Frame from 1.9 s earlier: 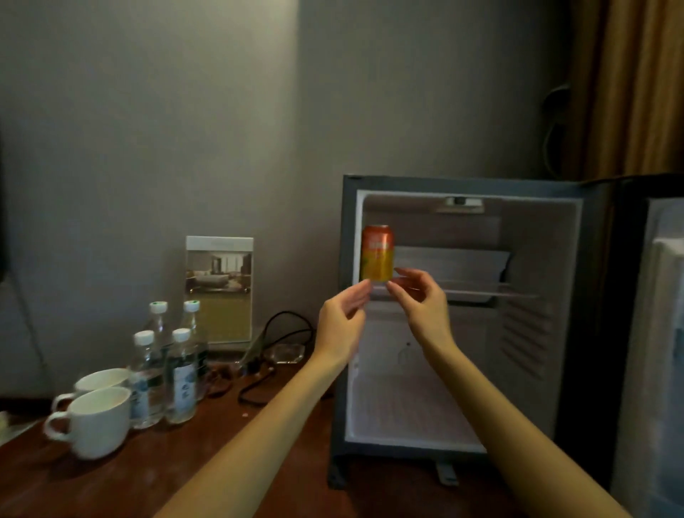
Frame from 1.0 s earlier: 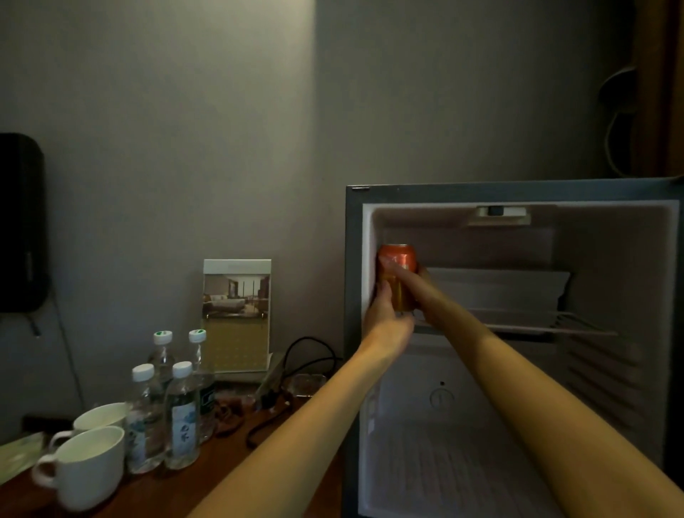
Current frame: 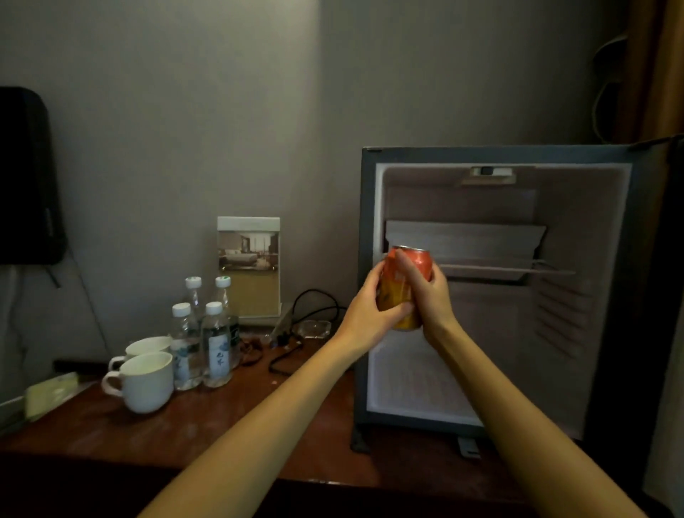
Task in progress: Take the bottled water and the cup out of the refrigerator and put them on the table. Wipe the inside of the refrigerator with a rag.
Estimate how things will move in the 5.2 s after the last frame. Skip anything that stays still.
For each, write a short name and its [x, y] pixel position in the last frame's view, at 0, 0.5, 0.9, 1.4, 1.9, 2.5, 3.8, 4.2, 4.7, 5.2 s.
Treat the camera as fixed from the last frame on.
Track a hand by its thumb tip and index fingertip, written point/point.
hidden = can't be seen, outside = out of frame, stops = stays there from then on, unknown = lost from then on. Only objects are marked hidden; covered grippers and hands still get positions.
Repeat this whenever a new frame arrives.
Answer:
red and yellow drink can: [406, 288] [257, 400] [190, 414] [183, 396] [185, 375] stops
brown rag: [250, 349] [250, 349] [250, 349] [250, 349] [250, 349] [250, 349] [279, 354] [371, 395] [426, 395] [440, 407]
left hand: [413, 304]/[388, 260] [267, 425]/[243, 370] [206, 436]/[175, 388] [196, 422]/[172, 397] [196, 400]/[176, 405] [198, 396]/[182, 405] [285, 383]/[270, 367] [342, 391]/[348, 396] [403, 377]/[426, 380] [401, 413]/[411, 400]
right hand: [395, 259]/[405, 254] [244, 373]/[250, 365] [181, 399]/[190, 376] [195, 412]/[202, 396] [198, 393]/[206, 382] [235, 371]/[236, 363] [285, 313]/[279, 317] [406, 342]/[395, 342] [474, 392]/[458, 377] [452, 399]/[444, 379]

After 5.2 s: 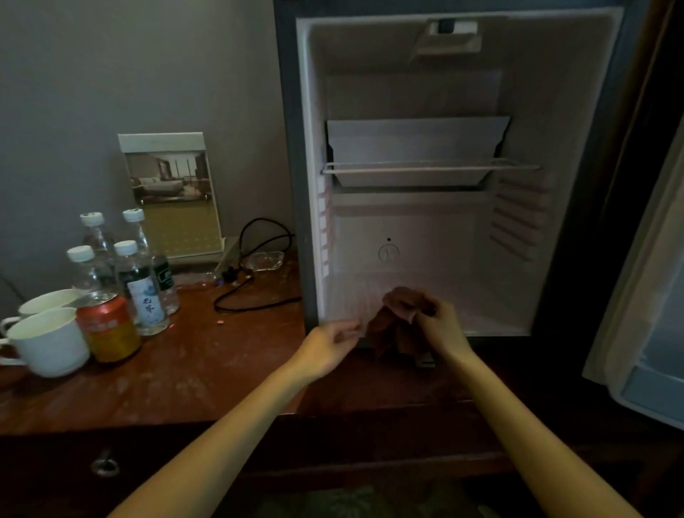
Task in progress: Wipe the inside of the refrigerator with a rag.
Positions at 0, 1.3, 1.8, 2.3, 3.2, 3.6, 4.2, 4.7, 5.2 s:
brown rag: [398, 323] [339, 295] [359, 322] [357, 290] [370, 281] [341, 288] [420, 275] [345, 281] [448, 278]
left hand: [355, 335]/[366, 320] [338, 371]/[345, 344] [346, 345]/[349, 338] [356, 320]/[353, 295] [356, 326]/[354, 305] [357, 323]/[354, 303] [358, 323]/[356, 304] [357, 322]/[357, 306] [359, 308]/[355, 283]
right hand: [408, 314]/[400, 295] [343, 295]/[336, 302] [366, 328]/[355, 314] [364, 291]/[355, 289] [377, 283]/[367, 279] [349, 290]/[335, 291] [411, 276]/[413, 277] [352, 280]/[343, 280] [439, 275]/[446, 278]

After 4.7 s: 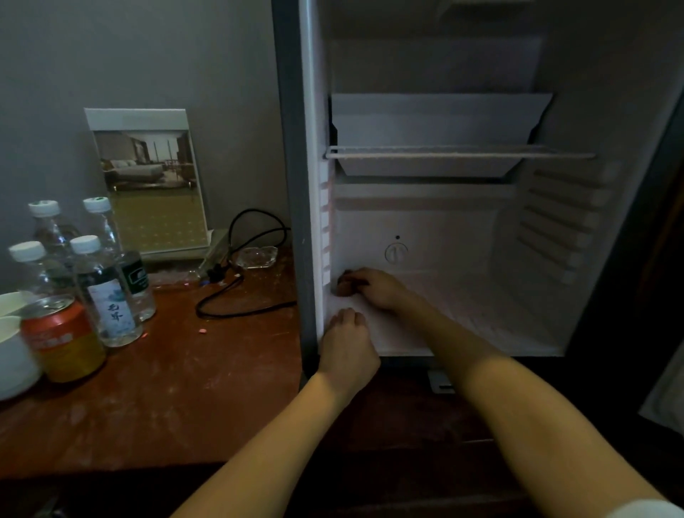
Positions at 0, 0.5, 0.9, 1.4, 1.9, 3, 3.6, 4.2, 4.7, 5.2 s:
brown rag: [347, 284] [464, 282] [393, 281] [396, 329] [383, 281] [343, 280] [463, 281] [477, 331] [443, 284] [444, 324]
left hand: [362, 336]/[362, 315] [365, 318]/[360, 289] [367, 320]/[356, 285] [375, 321]/[350, 288] [366, 320]/[353, 284] [368, 320]/[352, 286] [366, 321]/[351, 293] stops
right hand: [356, 283]/[345, 282] [455, 279]/[460, 282] [391, 284]/[384, 284] [395, 326]/[384, 319] [388, 283]/[382, 279] [350, 281]/[341, 279] [456, 286]/[455, 280] [490, 339]/[475, 326] [444, 286]/[438, 281] [455, 332]/[440, 317]

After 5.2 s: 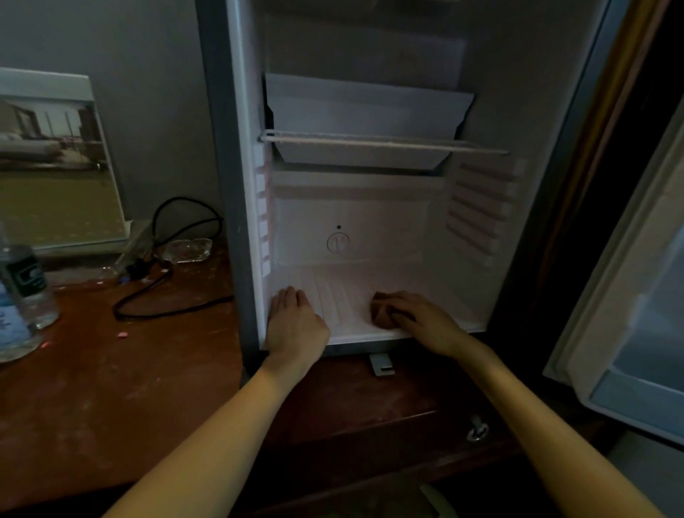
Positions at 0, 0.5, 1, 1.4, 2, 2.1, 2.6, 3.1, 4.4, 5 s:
brown rag: [384, 310] [341, 278] [383, 308] [418, 300] [313, 328] [304, 327] [410, 324] [378, 308] [280, 274] [283, 321]
left hand: [310, 309]/[295, 283] [310, 308]/[295, 282] [309, 309]/[295, 283] [309, 310]/[296, 284] [299, 358]/[297, 309] [294, 363]/[291, 311] [374, 359]/[368, 313] [326, 355]/[322, 316] [254, 253]/[236, 209] [224, 306]/[240, 247]
right hand: [393, 316]/[379, 303] [350, 283]/[339, 282] [389, 312]/[377, 306] [426, 306]/[407, 301] [320, 330]/[308, 316] [310, 333]/[296, 316] [418, 325]/[401, 318] [389, 307]/[377, 302] [280, 275]/[272, 272] [288, 315]/[269, 314]

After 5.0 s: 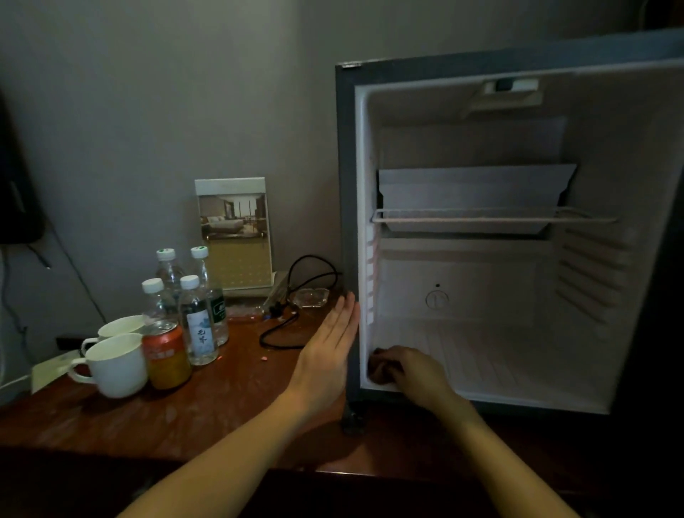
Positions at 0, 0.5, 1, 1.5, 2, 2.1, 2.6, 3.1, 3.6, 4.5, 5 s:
brown rag: [382, 366] [347, 121] [342, 313] [365, 355] [387, 249] [380, 203] [362, 321] [372, 294] [387, 148] [381, 174] [381, 136]
left hand: [336, 345]/[351, 300] [327, 283]/[324, 232] [317, 313]/[315, 259] [343, 365]/[346, 317] [349, 297]/[346, 262] [334, 298]/[326, 252] [338, 321]/[337, 269] [345, 285]/[341, 237] [353, 171]/[347, 113] [351, 189]/[346, 141] [359, 178]/[344, 143]
right hand: [386, 362]/[370, 358] [354, 132]/[354, 105] [354, 337]/[335, 318] [370, 367]/[356, 350] [400, 254]/[399, 230] [394, 209]/[390, 184] [364, 338]/[350, 316] [369, 304]/[368, 281] [384, 160]/[371, 156] [388, 175]/[387, 182] [380, 148]/[371, 149]

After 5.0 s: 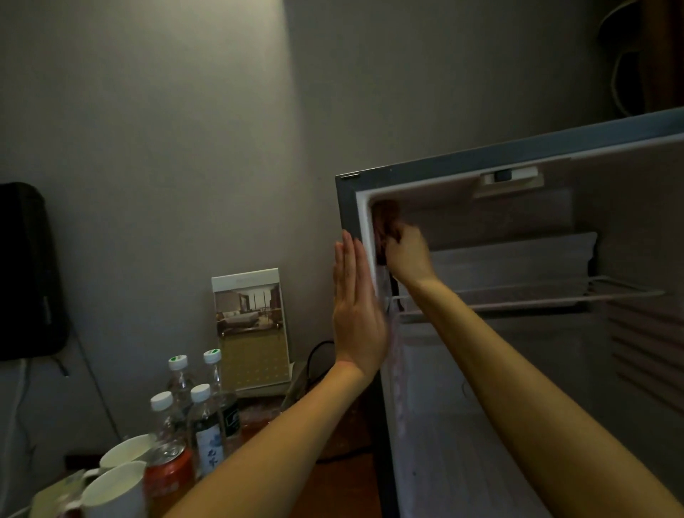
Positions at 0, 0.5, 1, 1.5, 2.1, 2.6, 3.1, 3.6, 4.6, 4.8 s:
brown rag: [386, 228] [382, 246] [393, 294] [413, 384] [402, 341] [406, 337] [408, 357] [407, 336] [402, 333] [402, 344]
left hand: [368, 276]/[350, 243] [374, 278]/[351, 243] [369, 292]/[352, 253] [390, 348]/[360, 311] [368, 309]/[361, 272] [375, 312]/[364, 272] [383, 310]/[368, 272] [378, 310]/[366, 273] [380, 316]/[370, 277] [392, 315]/[369, 276]
right hand: [387, 239]/[378, 241] [384, 262]/[381, 266] [400, 304]/[388, 306] [413, 394]/[398, 370] [404, 335]/[395, 322] [403, 326]/[397, 323] [410, 341]/[394, 335] [405, 307]/[403, 316] [398, 314]/[399, 308] [400, 335]/[402, 327]

